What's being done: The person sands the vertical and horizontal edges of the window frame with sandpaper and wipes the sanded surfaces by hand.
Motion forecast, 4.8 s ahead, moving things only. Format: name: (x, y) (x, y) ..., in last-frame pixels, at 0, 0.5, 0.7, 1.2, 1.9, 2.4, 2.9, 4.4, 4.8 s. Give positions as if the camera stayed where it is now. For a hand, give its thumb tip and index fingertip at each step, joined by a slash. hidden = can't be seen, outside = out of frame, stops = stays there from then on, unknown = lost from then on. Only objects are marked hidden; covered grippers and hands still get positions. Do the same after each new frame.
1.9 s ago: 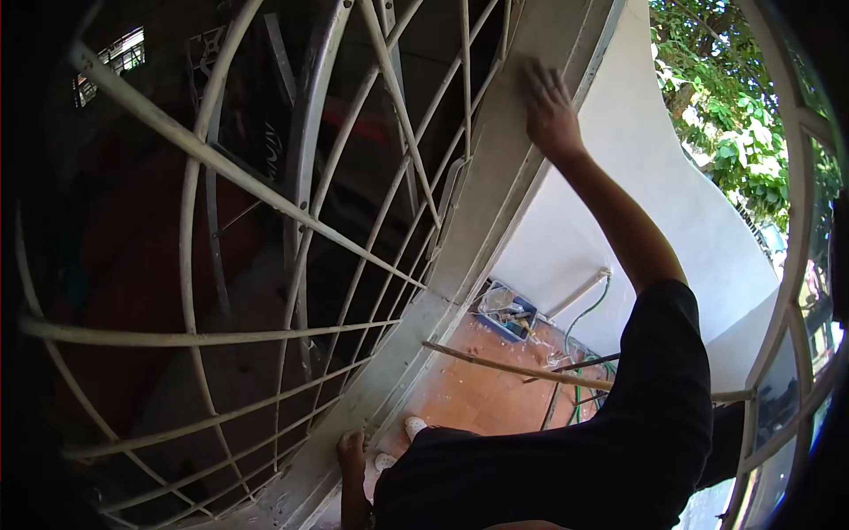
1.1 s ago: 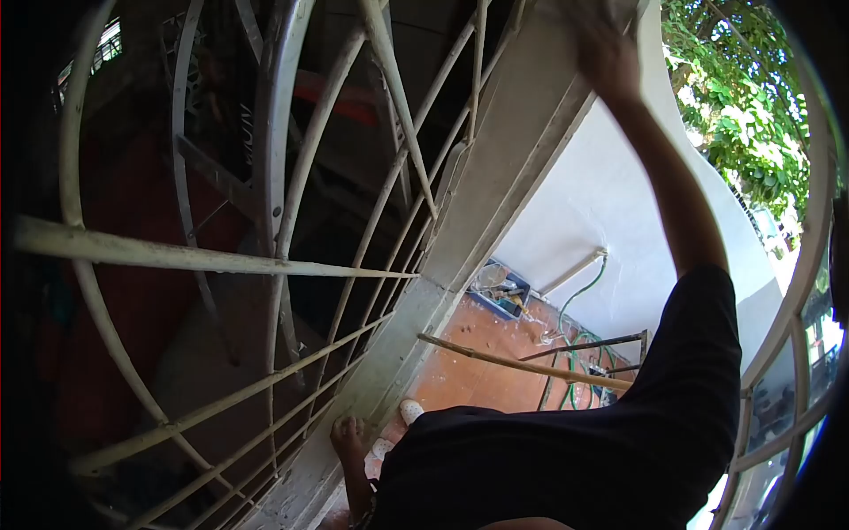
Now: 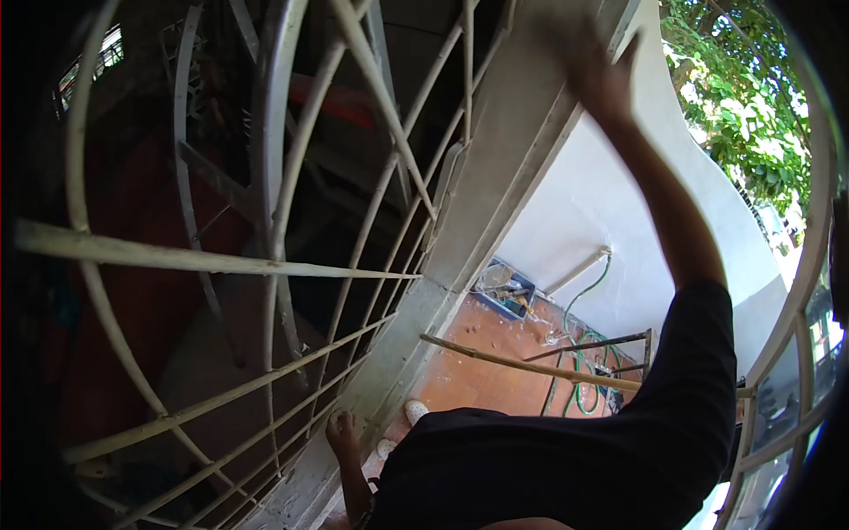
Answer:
small gray sandpaper piece: (550, 32) (560, 13) (514, 140) (550, 43) (505, 115) (515, 56) (533, 54) (505, 142) (523, 113)
left hand: (347, 415)/(349, 416) (346, 408)/(346, 408) (352, 404)/(353, 403) (370, 391)/(372, 389) (383, 399)/(383, 396) (380, 387)/(380, 386) (386, 382)/(388, 382) (392, 374)/(391, 375) (379, 375)/(379, 374)
right hand: (573, 56)/(551, 28) (585, 56)/(561, 21) (542, 148)/(511, 123) (575, 63)/(549, 35) (536, 138)/(513, 113) (526, 84)/(511, 49) (552, 75)/(531, 52) (535, 149)/(503, 136) (544, 128)/(513, 106)

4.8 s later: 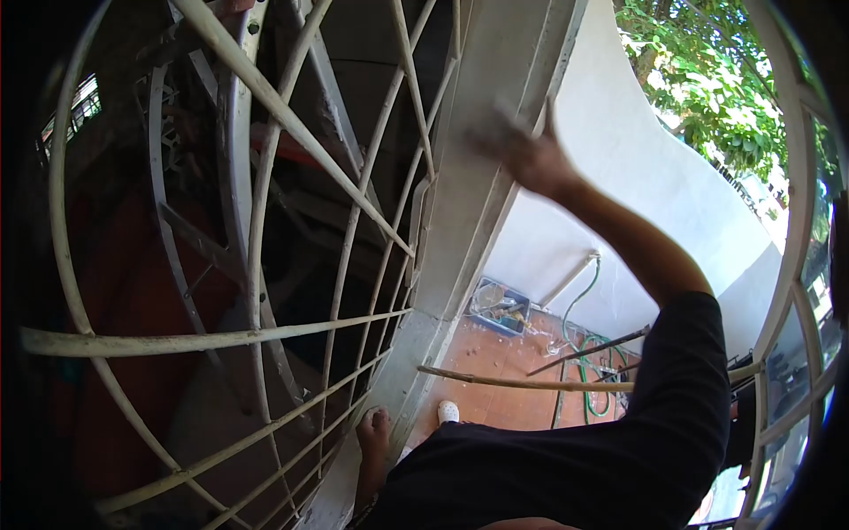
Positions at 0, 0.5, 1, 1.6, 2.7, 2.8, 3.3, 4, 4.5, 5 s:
small gray sandpaper piece: (483, 140) (525, 27) (496, 102) outside outside outside outside outside outside outside
left hand: (381, 411)/(381, 410) (394, 410)/(395, 410) (385, 409)/(389, 413) (394, 410)/(390, 406) (378, 413)/(382, 414) (385, 413)/(380, 413) (415, 393)/(410, 385) (430, 378)/(429, 371) (390, 352)/(387, 339) (391, 357)/(350, 346)
right hand: (506, 151)/(471, 135) (545, 63)/(513, 30) (521, 122)/(483, 96) (559, 6)/outside outside outside outside outside (545, 21)/(505, 5) outside

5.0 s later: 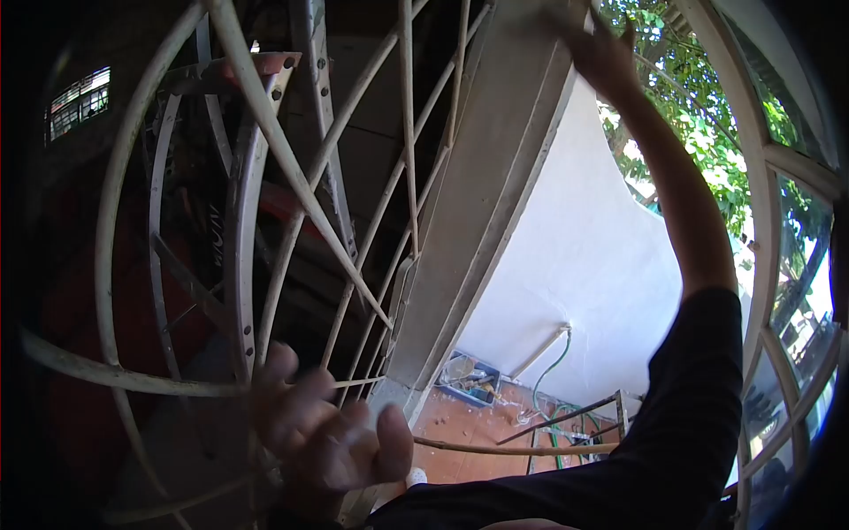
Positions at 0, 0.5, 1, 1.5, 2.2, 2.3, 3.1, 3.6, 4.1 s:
small gray sandpaper piece: (547, 21) (528, 78) (527, 80) (563, 21) outside outside (516, 38) (500, 92) (524, 48)
left hand: (387, 416)/(364, 405) (379, 256)/(271, 164) (349, 220)/(296, 182) (356, 227)/(298, 185) (362, 242)/(283, 191) (361, 248)/(280, 191) (362, 244)/(282, 195) (357, 238)/(295, 190) (355, 240)/(293, 192)
right hand: (569, 43)/(543, 24) (554, 104)/(520, 80) (557, 85)/(530, 71) (579, 31)/(552, 9) (573, 10)/outside (572, 4)/outside (538, 53)/(503, 50) (530, 94)/(503, 94) (556, 63)/(520, 44)

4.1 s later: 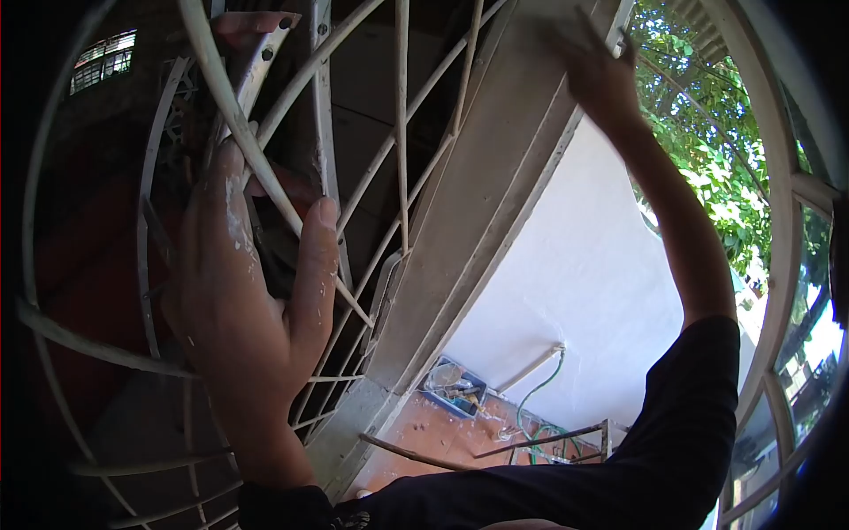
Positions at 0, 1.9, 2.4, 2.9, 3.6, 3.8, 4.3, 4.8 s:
small gray sandpaper piece: (547, 37) hidden hidden hidden (516, 81) (531, 41) (562, 34) (505, 106)

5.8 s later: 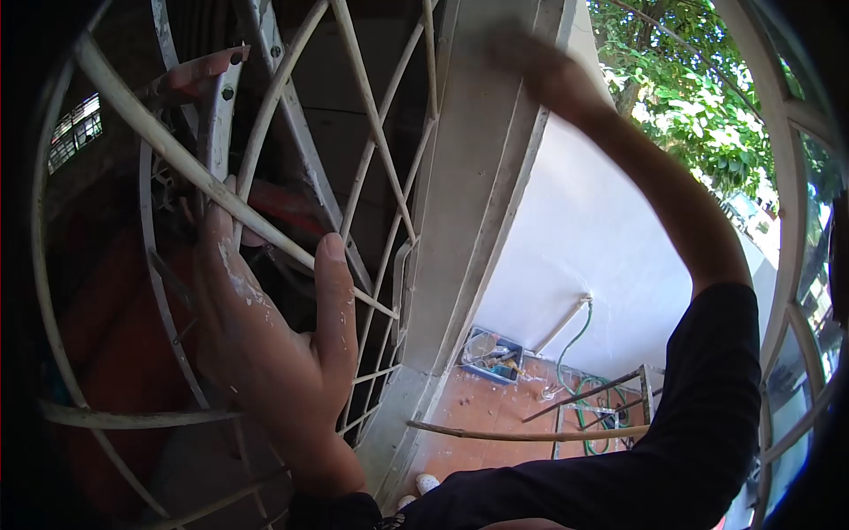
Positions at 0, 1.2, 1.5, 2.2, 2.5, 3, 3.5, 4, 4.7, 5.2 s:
small gray sandpaper piece: (491, 48) (471, 140) (473, 119) (472, 105) (503, 34) (462, 169) (489, 83) (485, 80) (488, 32) (511, 57)
left hand: (313, 242)/(228, 198) (316, 245)/(230, 198) (316, 248)/(228, 198) (311, 241)/(229, 189) (321, 239)/(230, 187) (304, 248)/(225, 203) (449, 248)/(441, 227) (437, 274)/(416, 240) (446, 296)/(426, 251) (555, 71)/(503, 41)
right hand: (533, 62)/(502, 42) (517, 124)/(484, 120) (520, 104)/(488, 92) (521, 110)/(483, 97) (534, 69)/(500, 46) (504, 151)/(468, 145) (520, 106)/(493, 94) (514, 105)/(490, 95) (508, 69)/(485, 59) (499, 120)/(492, 104)

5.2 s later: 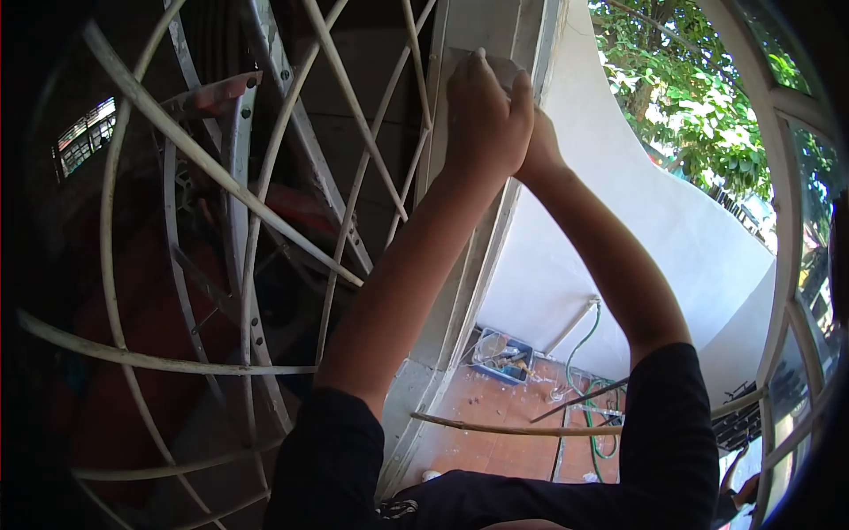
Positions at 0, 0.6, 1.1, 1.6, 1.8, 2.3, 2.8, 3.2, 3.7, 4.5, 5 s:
small gray sandpaper piece: (488, 70) (491, 66) (492, 49) outside (502, 43) (494, 5) (492, 23) (490, 38) (487, 57) (495, 26) outside
left hand: (524, 81)/(479, 57) (530, 73)/(474, 55) (519, 64)/(503, 26) (534, 4)/outside (539, 52)/(522, 15) (531, 27)/outside (538, 0)/outside outside (518, 68)/(502, 34) (527, 33)/outside outside
right hand: (483, 128)/(477, 114) (478, 423)/(472, 419) (509, 454)/(506, 457) (490, 431)/(487, 433) (489, 431)/(486, 432) (490, 430)/(488, 431) (488, 433)/(485, 434) (484, 440)/(481, 440) (522, 332)/(510, 323) (556, 354)/(544, 351) (535, 363)/(524, 363)

